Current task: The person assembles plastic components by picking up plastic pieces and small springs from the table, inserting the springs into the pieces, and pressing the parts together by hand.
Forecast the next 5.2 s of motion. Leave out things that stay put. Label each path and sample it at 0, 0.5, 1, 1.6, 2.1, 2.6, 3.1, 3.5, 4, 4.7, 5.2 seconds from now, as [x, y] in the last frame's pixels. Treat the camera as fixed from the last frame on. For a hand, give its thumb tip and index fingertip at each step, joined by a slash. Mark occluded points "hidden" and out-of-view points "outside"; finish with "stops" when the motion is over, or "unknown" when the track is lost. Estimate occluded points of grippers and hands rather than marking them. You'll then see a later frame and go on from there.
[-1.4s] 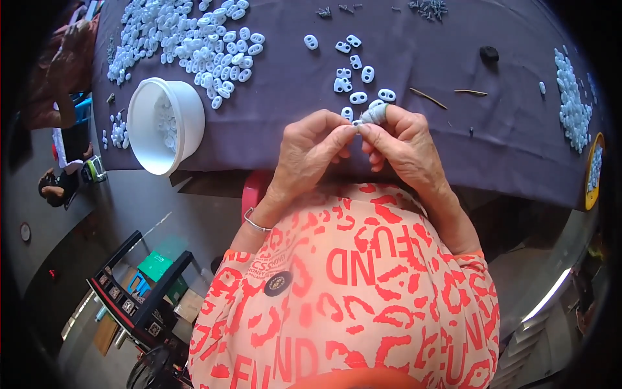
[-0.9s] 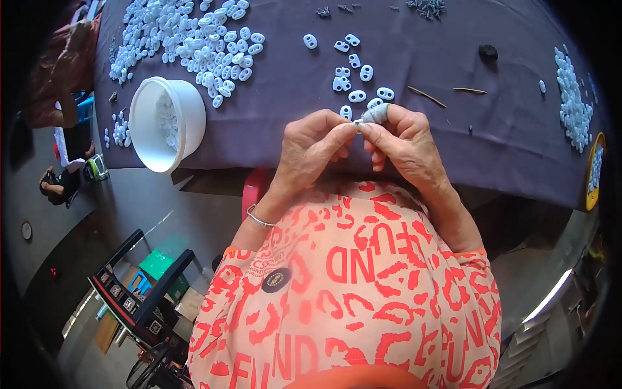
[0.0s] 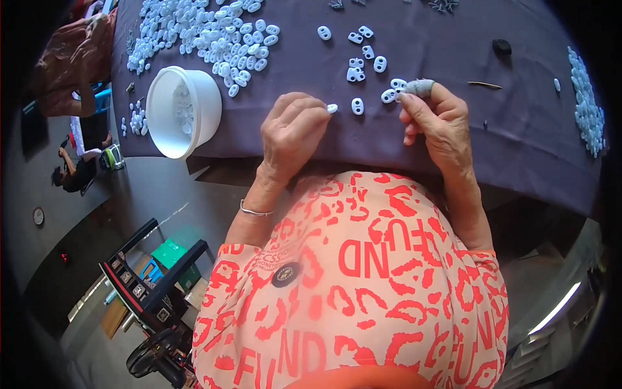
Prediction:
white oval two-hole plastic shell: [331, 108] [333, 112] [380, 120] [380, 120] [343, 116] [346, 125] stops
small white plastic insert with spring: [400, 94] [401, 94] [383, 111] [409, 101] [389, 114] [368, 122] [366, 124] [363, 124] [360, 124] stops
left hand: [323, 114]/[321, 113] [332, 121]/[318, 114] [333, 115]/[328, 107] [378, 129]/[376, 116] [332, 108]/[346, 109] [336, 119]/[349, 115] [342, 125]/[352, 119] [342, 125]/[350, 119] [346, 130]/[350, 124] [344, 127]/[349, 121] [342, 125]/[347, 121]
right hand: [404, 95]/[400, 95] [404, 96]/[401, 94] [392, 111]/[387, 110] [416, 102]/[409, 101] [395, 115]/[391, 116] [373, 123]/[373, 125] [373, 124]/[373, 126] [369, 124]/[372, 127] [363, 123]/[368, 128] stops

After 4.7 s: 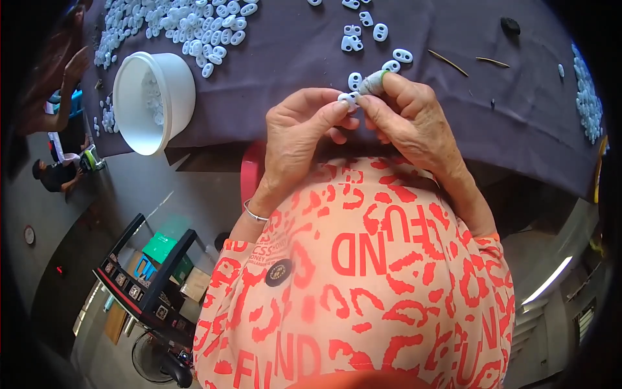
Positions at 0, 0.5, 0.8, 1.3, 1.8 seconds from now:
left hand: [339, 104]/[344, 97] [337, 102]/[342, 97] [337, 104]/[342, 97] [339, 101]/[341, 95] [326, 92]/[336, 92]
right hand: [364, 97]/[364, 101] [360, 98]/[362, 106] [359, 97]/[361, 107] [356, 96]/[358, 106] [355, 106]/[365, 95]

